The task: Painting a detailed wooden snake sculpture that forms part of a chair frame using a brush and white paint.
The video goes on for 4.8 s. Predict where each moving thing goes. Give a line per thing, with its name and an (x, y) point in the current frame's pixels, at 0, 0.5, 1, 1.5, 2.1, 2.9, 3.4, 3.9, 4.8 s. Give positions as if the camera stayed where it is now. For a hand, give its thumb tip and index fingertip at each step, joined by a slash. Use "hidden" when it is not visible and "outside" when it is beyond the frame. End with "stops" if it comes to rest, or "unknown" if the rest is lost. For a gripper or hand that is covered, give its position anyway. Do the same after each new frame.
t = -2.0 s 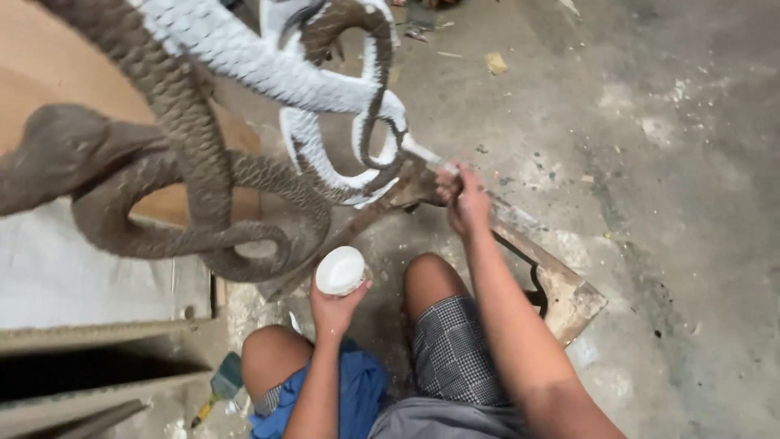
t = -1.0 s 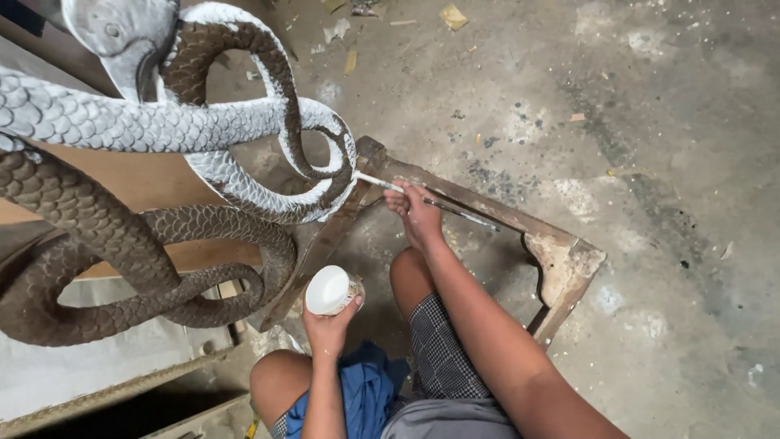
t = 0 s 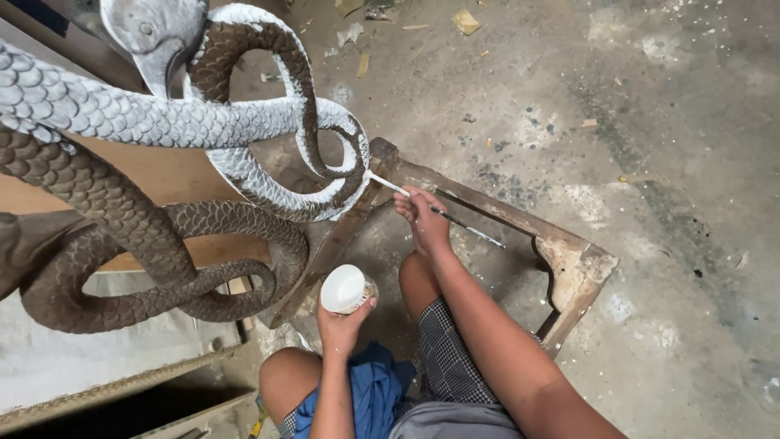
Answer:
white paper paint cup: (346, 290) (348, 288) (350, 285) (351, 286) (351, 286) (355, 282) (360, 280) (357, 283) (370, 278)
long thin paintbrush: (436, 211) (436, 208) (433, 209) (419, 202) (428, 210) (428, 219) (465, 238) (410, 253) (435, 215)
left hand: (380, 302)/(342, 280) (382, 302)/(345, 279) (382, 300)/(347, 275) (384, 301)/(349, 273) (380, 299)/(343, 270) (382, 298)/(348, 266) (374, 295)/(339, 265) (369, 299)/(336, 264) (388, 286)/(349, 261)
right hand: (411, 191)/(404, 186) (411, 190)/(403, 185) (408, 188)/(401, 183) (397, 185)/(390, 176) (400, 185)/(396, 175) (395, 198)/(390, 188) (395, 244)/(395, 243) (361, 273)/(362, 276) (394, 242)/(388, 243)

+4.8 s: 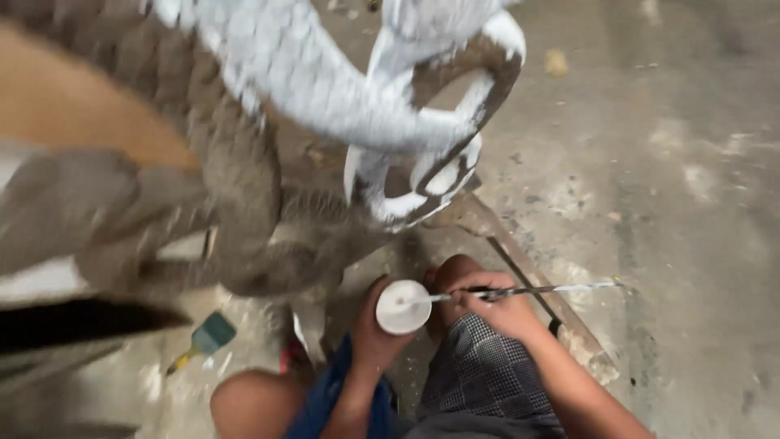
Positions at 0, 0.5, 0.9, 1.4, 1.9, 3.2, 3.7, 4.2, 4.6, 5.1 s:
white paper paint cup: (403, 307) (395, 311) (367, 298) (365, 298) (374, 295) (377, 302) (377, 305) stops
long thin paintbrush: (512, 291) (536, 283) (539, 259) (492, 276) (463, 283) (490, 279) (494, 275) (490, 280) stops
left hand: (418, 323)/(390, 281) (412, 329)/(373, 283) (392, 318)/(351, 277) (391, 319)/(352, 277) (399, 319)/(361, 273) (400, 329)/(365, 279) (402, 332)/(366, 281) (403, 329)/(369, 281) stops
right hand: (456, 295)/(448, 292) (475, 292)/(467, 286) (505, 247)/(497, 243) (464, 246)/(456, 235) (442, 250)/(437, 238) (464, 249)/(456, 237) (468, 251)/(460, 239) (467, 253)/(461, 239) (464, 255)/(459, 243) (460, 253)/(453, 240)

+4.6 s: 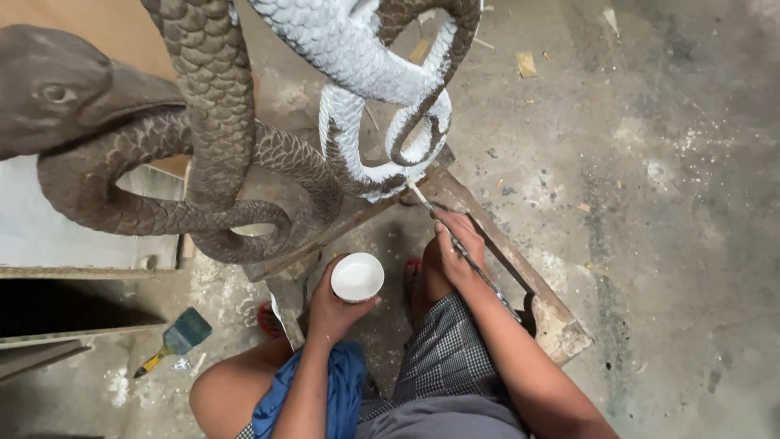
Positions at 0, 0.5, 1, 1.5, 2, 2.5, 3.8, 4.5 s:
white paper paint cup: (357, 278) (357, 280) (358, 279) (359, 281) (358, 280) (358, 281) (364, 282) (374, 289)
long thin paintbrush: (463, 251) (460, 249) (454, 256) (450, 258) (457, 254) (460, 252) (514, 205) (456, 301)
right hand: (438, 222)/(432, 211) (434, 221)/(427, 209) (430, 226)/(424, 214) (431, 226)/(425, 212) (431, 228)/(422, 218) (435, 223)/(427, 213) (490, 168)/(483, 160) (389, 288)/(390, 289)

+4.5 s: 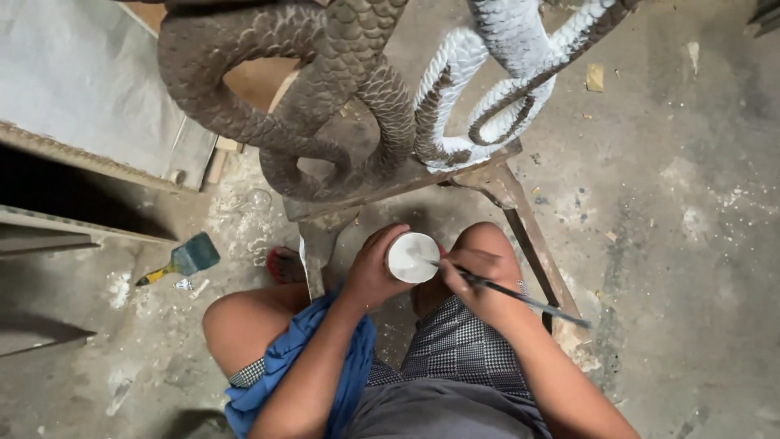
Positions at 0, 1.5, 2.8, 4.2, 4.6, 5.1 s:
white paper paint cup: (413, 259) (394, 244) stops
long thin paintbrush: (502, 290) (554, 220) (538, 176) (553, 206) (528, 230) (511, 239)
left hand: (420, 281)/(406, 226) (413, 274)/(383, 218) stops
right hand: (435, 261)/(435, 262) (514, 185)/(509, 175) (491, 158)/(482, 153) (505, 172)/(496, 165) (489, 194)/(481, 187) (487, 202)/(480, 192)

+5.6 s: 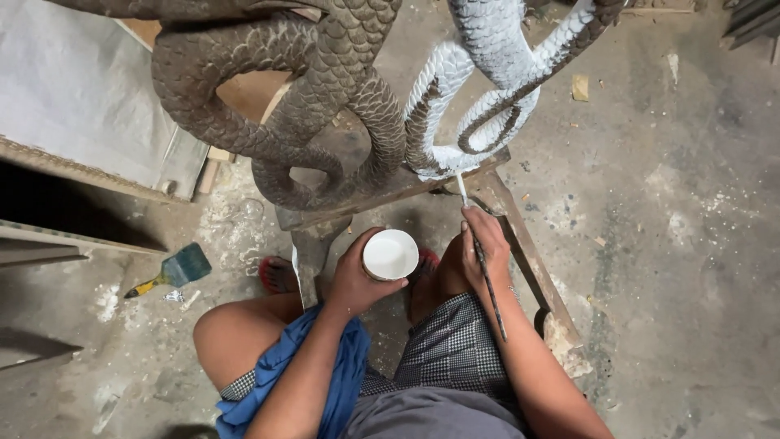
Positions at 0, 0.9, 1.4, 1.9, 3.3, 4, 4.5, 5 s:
long thin paintbrush: (481, 257) (485, 252) (487, 254) (503, 243) (530, 242) (519, 233) (513, 236) (498, 246)
right hand: (465, 223)/(461, 210) (470, 214)/(464, 201) (468, 220)/(465, 208) (484, 204)/(479, 191) (478, 234)/(473, 240) (487, 203)/(478, 192) (474, 201)/(464, 195) (466, 216)/(456, 205)

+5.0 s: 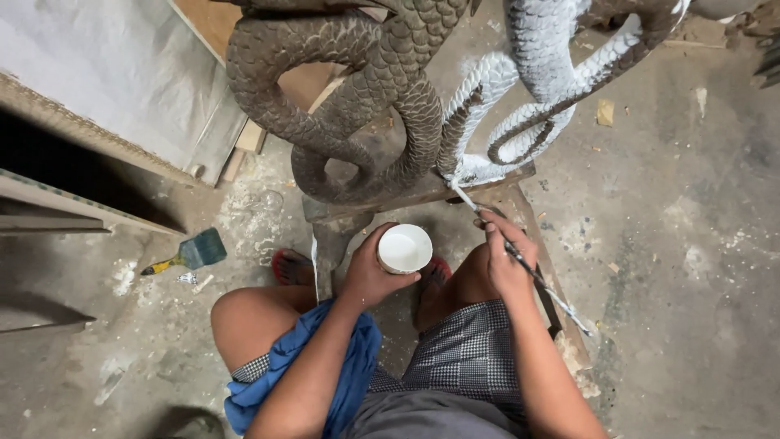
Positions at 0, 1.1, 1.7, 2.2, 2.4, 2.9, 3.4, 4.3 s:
long thin paintbrush: (519, 256) (514, 259) (506, 265) (496, 266) (511, 265) (512, 262) (525, 255) (529, 249)
right hand: (490, 223)/(481, 212) (493, 223)/(485, 210) (489, 230)/(484, 217) (483, 235)/(478, 223) (491, 227)/(485, 214) (497, 227)/(491, 212) (508, 218)/(499, 206) (504, 218)/(496, 201)

